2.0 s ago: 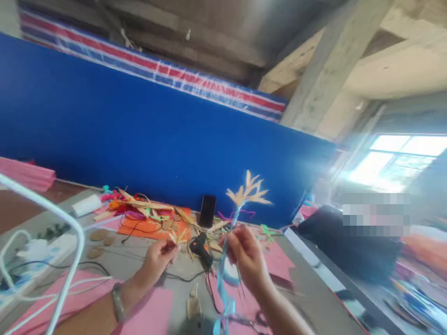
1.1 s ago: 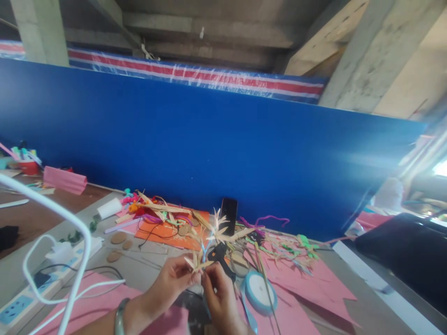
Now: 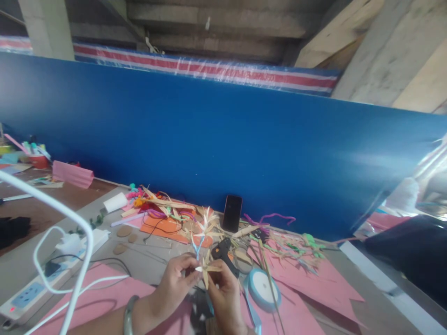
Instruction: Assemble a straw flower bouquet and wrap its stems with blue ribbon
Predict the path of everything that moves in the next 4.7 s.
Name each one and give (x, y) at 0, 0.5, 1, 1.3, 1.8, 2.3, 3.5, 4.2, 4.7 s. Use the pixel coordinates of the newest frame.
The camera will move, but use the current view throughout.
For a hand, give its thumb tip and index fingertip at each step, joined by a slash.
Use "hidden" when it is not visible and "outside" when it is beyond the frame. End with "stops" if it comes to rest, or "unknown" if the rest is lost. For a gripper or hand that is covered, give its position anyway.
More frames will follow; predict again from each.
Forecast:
straw flower sprig with blue-wrapped stem: (203, 233) (203, 232) (204, 233) (204, 231) (215, 239) (223, 242) (224, 242) (218, 241) (208, 241)
small single straw flower: (205, 268) (208, 268) (204, 263) (213, 256) (208, 251) (212, 248) (212, 248) (209, 248) (209, 256)
light blue ribbon trailing from its spool: (252, 311) (252, 311) (252, 311) (252, 311) (215, 312) (216, 314) (219, 311) stops
left hand: (205, 270)/(203, 279) (206, 271)/(206, 280) (205, 266)/(204, 277) (205, 269)/(208, 270) (206, 267)/(195, 265) (208, 270)/(211, 272) (209, 276)/(204, 280) (209, 271)/(207, 282) (208, 273)/(204, 274)
right hand: (203, 269)/(206, 276) (207, 270)/(210, 268) (205, 271)/(203, 275) (213, 260)/(212, 269) (211, 263)/(210, 274) (214, 258)/(217, 268) (213, 256)/(216, 269) (210, 258)/(214, 271) (210, 260)/(212, 272)

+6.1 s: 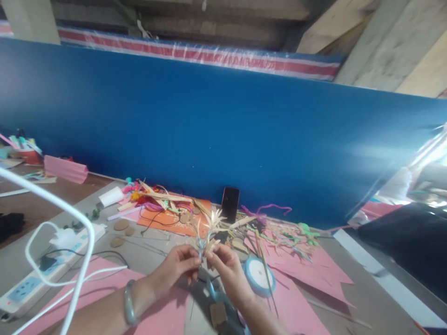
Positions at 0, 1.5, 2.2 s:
left hand: (203, 258)/(198, 265) (204, 259)/(199, 269) (200, 249)/(195, 259)

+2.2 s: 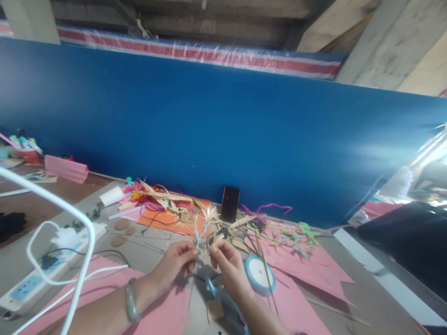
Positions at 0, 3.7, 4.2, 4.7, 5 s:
small single straw flower: (215, 240) (196, 244) stops
left hand: (200, 248)/(196, 258) (198, 257)/(192, 260) stops
right hand: (212, 245)/(214, 255) outside unknown

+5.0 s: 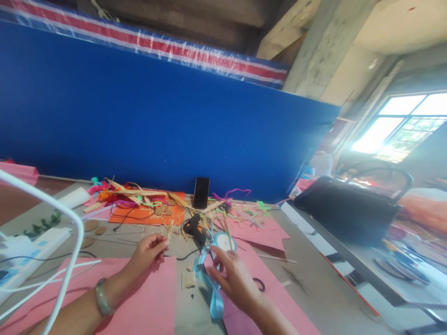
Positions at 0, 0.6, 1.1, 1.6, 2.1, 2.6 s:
black hot glue gun: (194, 229) (195, 218) (190, 224) (188, 228) stops
light blue ribbon trailing from its spool: (212, 284) (212, 284) (212, 284) (212, 284) (212, 284) (218, 270)
right hand: (211, 265)/(208, 255) (202, 228)/(206, 230) (196, 234)/(200, 238) (225, 226)/(224, 227) (232, 250)/(227, 241) (230, 234)/(229, 238)

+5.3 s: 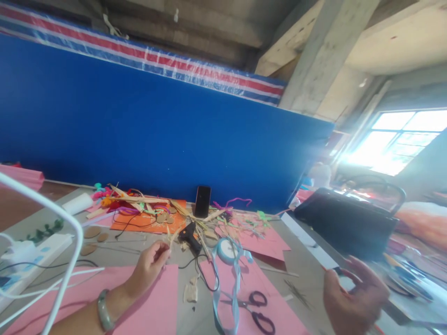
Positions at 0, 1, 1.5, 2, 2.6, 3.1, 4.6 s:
small single straw flower: (171, 237) (172, 237) (169, 226) (180, 224) (179, 227) stops
left hand: (170, 251)/(169, 253) (172, 249)/(171, 255) (168, 238)/(168, 243) (181, 233)/(178, 236) (182, 240)/(179, 241) (184, 241)/(181, 243) (184, 244)/(181, 245)
right hand: (330, 266)/(354, 256) (241, 288)/(237, 290) unknown

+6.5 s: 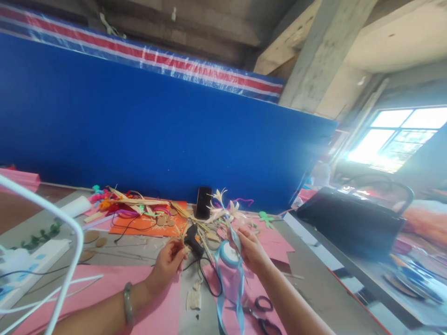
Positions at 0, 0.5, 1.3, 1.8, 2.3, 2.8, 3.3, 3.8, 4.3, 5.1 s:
straw flower sprig with blue-wrapped stem: (224, 208) (219, 208) (221, 207) (218, 211) (217, 215) (214, 215) (207, 222) (229, 207) (268, 211) (240, 212)
right hand: (233, 228)/(231, 234) (231, 229)/(231, 236) (229, 231)/(230, 239) (228, 232)/(224, 238) (227, 234)/(229, 242) (225, 236)/(228, 242) (226, 243)/(226, 248) (238, 231)/(236, 235) (273, 231)/(273, 233) (242, 241)/(244, 248)

